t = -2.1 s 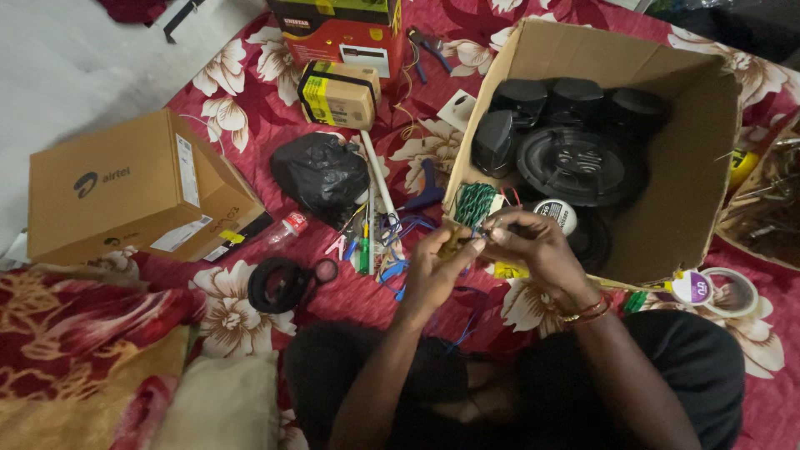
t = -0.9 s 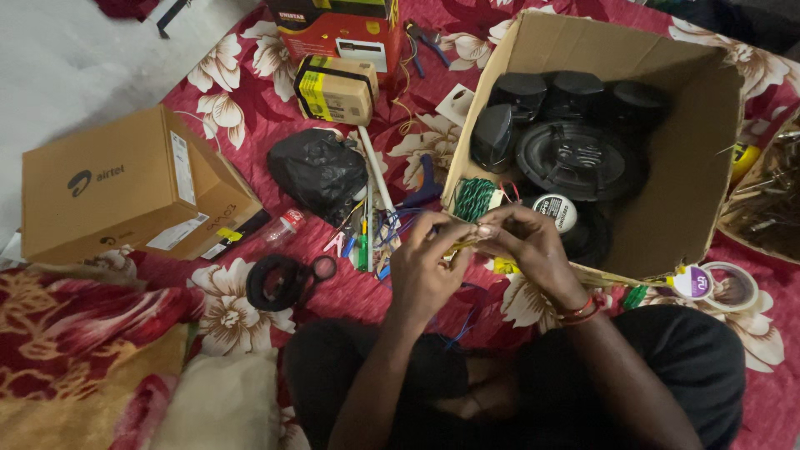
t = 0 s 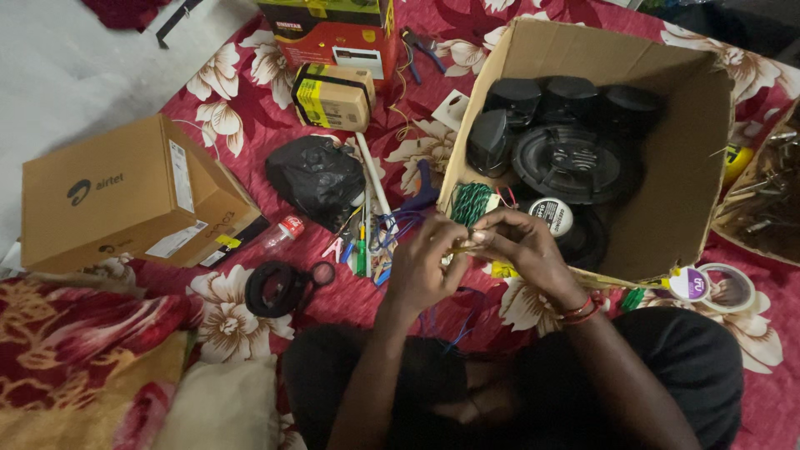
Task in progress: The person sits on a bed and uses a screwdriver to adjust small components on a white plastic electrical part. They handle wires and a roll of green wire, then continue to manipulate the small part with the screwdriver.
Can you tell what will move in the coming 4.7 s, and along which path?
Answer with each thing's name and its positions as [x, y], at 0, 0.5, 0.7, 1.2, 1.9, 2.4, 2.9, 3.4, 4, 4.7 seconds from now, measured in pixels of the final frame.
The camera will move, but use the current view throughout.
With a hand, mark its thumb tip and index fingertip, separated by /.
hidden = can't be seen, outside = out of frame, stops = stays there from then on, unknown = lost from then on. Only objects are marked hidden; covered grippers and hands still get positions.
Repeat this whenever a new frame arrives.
yellow-handled screwdriver: [458, 247] [463, 246] [461, 246] [447, 246] [426, 235] [441, 250] [433, 243] [422, 241] stops
left hand: [461, 247]/[461, 234] [463, 246]/[465, 232] [454, 242]/[461, 232] [478, 248]/[467, 234] [460, 237]/[455, 235] [476, 257]/[473, 249] [461, 250]/[458, 240] [427, 257]/[439, 236] [433, 261]/[440, 240] [427, 255]/[441, 234]
right hand: [482, 235]/[473, 228] [486, 233]/[476, 227] [484, 232]/[476, 226] [485, 228]/[478, 225] [504, 285]/[495, 268] [481, 240]/[463, 228] [483, 233]/[475, 232] [482, 225]/[475, 226] [476, 229]/[468, 232] [473, 231]/[463, 232]

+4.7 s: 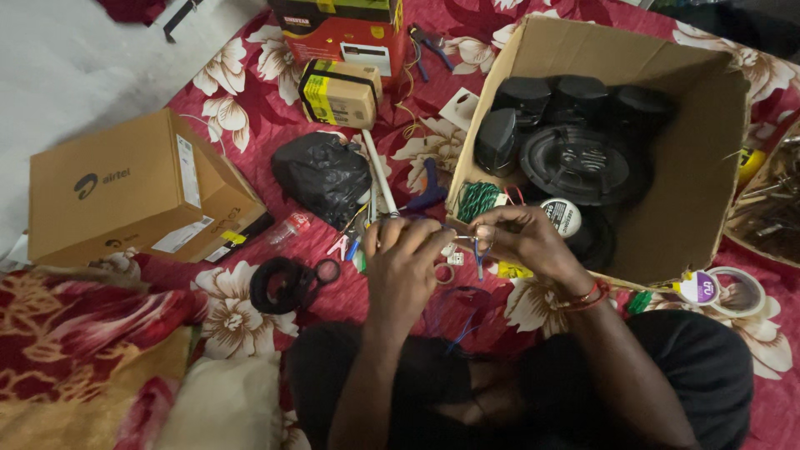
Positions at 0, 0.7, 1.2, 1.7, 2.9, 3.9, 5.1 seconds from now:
yellow-handled screwdriver: [431, 240] [423, 245] [420, 247] [418, 247] [431, 241] [424, 240] [351, 231]
tangled blue wire: [456, 289] [452, 291] [452, 291] [452, 291] [451, 289] [445, 285] [401, 242]
small metal plug pin: [476, 238] [471, 241] [470, 240] [470, 240] [467, 236] [494, 267] hidden
left hand: [434, 252]/[449, 231] [433, 252]/[439, 240] [435, 253]/[442, 241] [435, 252]/[439, 238] [433, 244]/[435, 235] [447, 243]/[446, 242] [366, 225]/[369, 225]
right hand: [481, 229]/[470, 230] [476, 238]/[468, 234] [475, 237]/[468, 235] [474, 235]/[466, 235] [473, 235]/[463, 232] [512, 274]/[501, 267] [473, 298]/[463, 279]

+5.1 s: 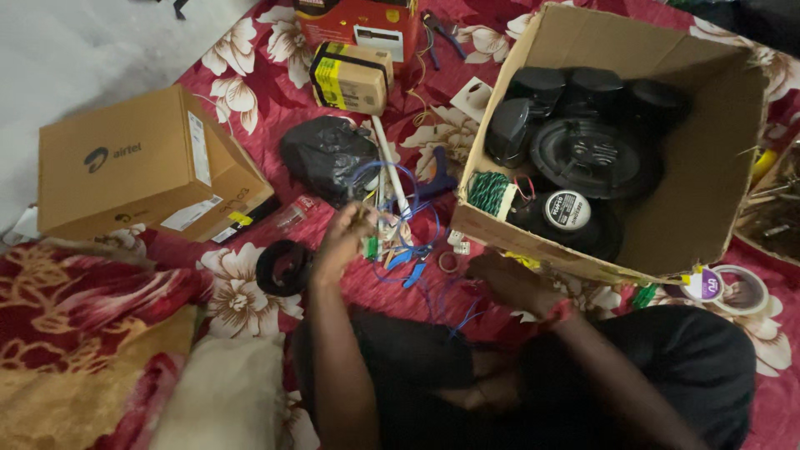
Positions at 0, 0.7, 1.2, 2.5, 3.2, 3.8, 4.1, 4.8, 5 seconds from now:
yellow-handled screwdriver: [359, 219] [395, 247] hidden hidden [386, 207] [376, 207] [373, 220] [416, 262] [419, 262]
tangled blue wire: [410, 231] [420, 248] [426, 252] [359, 93] [386, 154] stops
white box wound with green wire: [490, 194] [490, 194] [490, 194] [490, 194] [486, 194] [487, 184] [516, 151] [488, 232] [487, 233]
left hand: [375, 213]/[377, 213] [412, 254]/[410, 248] [398, 254]/[399, 245] [368, 150]/[372, 138] [398, 200]/[400, 197] [392, 199]/[396, 196] [400, 209]/[390, 182] [459, 265]/[437, 201] [456, 261]/[435, 203]
right hand: [478, 290]/[469, 271] [459, 350]/[445, 335] [424, 309]/[440, 283] [473, 97]/[466, 86] [492, 218]/[488, 166] [495, 207]/[501, 162] [528, 169]/[542, 109] [509, 267]/[517, 198] [519, 267]/[524, 194]

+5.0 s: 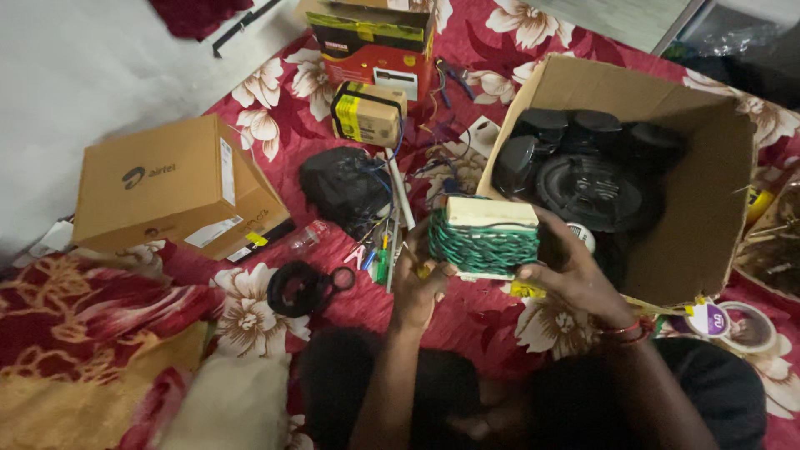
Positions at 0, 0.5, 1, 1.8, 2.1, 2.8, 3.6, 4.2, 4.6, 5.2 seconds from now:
yellow-handled screwdriver: [424, 269] [437, 286] hidden hidden hidden hidden [379, 261] [429, 261] [433, 254] [451, 270]
white box wound with green wire: [486, 239] [479, 240] [459, 258] [460, 274] [456, 276] [412, 245] [394, 285] stops
left hand: [458, 267]/[439, 216] [440, 250]/[439, 230] [435, 288]/[435, 215] [438, 306]/[437, 223] [429, 303]/[437, 225] [395, 269]/[380, 221] [406, 268]/[398, 255] [459, 258]/[461, 246] [468, 249]/[472, 243] [485, 269]/[483, 259]
right hand: [517, 274]/[521, 208] [539, 236]/[523, 226] [514, 283]/[515, 252] [516, 277]/[505, 271] [511, 280]/[506, 265] [545, 250]/[543, 245] [535, 215]/[541, 217] [471, 261]/[472, 257] [480, 270]/[475, 259] [501, 263]/[505, 248]

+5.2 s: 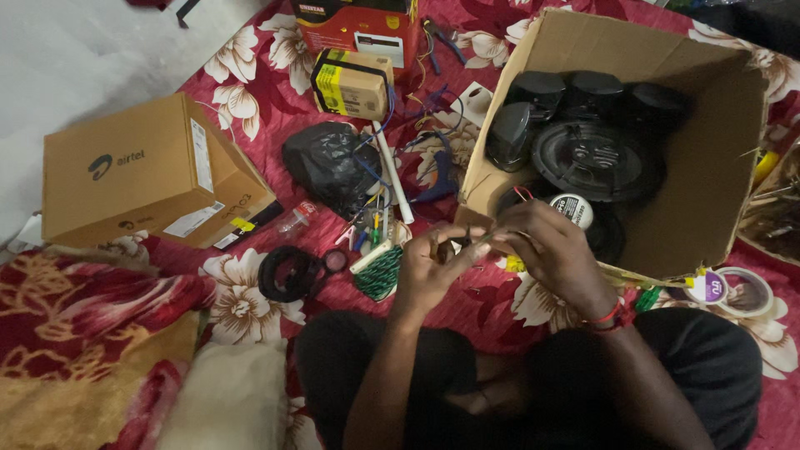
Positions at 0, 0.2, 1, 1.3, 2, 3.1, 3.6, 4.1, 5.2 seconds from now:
yellow-handled screwdriver: [444, 251] [445, 249] [455, 263] [450, 260] [453, 267] [450, 261] [442, 262] [457, 272] [455, 274]
left hand: [479, 249]/[477, 238] [480, 242]/[478, 235] [495, 251]/[494, 238] [479, 248]/[481, 239] [482, 255]/[487, 246] [484, 255]/[481, 248] [477, 248]/[478, 237] [477, 253]/[480, 242] [472, 248]/[480, 237]
right hand: [496, 243]/[499, 228] [496, 243]/[498, 227] [505, 251]/[503, 240] [514, 263]/[520, 256] [516, 252]/[509, 237] [498, 255]/[501, 247] [514, 261]/[500, 242] [509, 253]/[510, 232] [516, 238]/[502, 249]

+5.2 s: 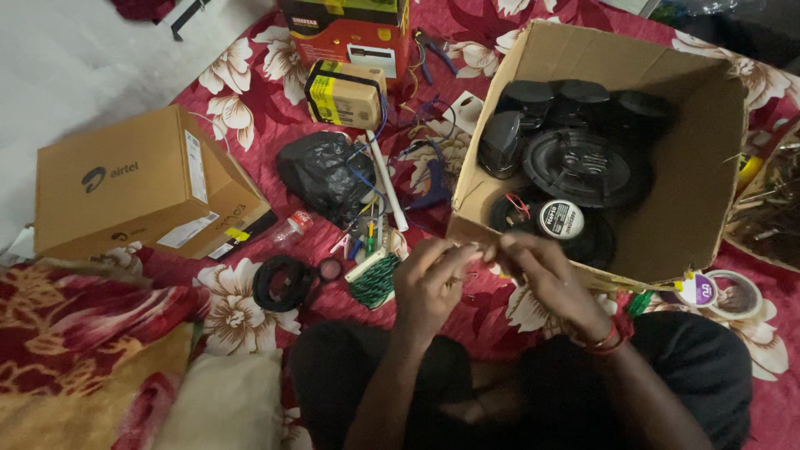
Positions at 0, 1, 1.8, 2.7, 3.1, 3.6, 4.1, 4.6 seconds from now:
yellow-handled screwdriver: [448, 281] [444, 279] [445, 282] [437, 268] [437, 268] [440, 267] stops
right hand: [508, 244]/[494, 254] [491, 263]/[497, 244] [493, 260]/[495, 244] [490, 257]/[493, 234] [489, 260]/[493, 239] stops

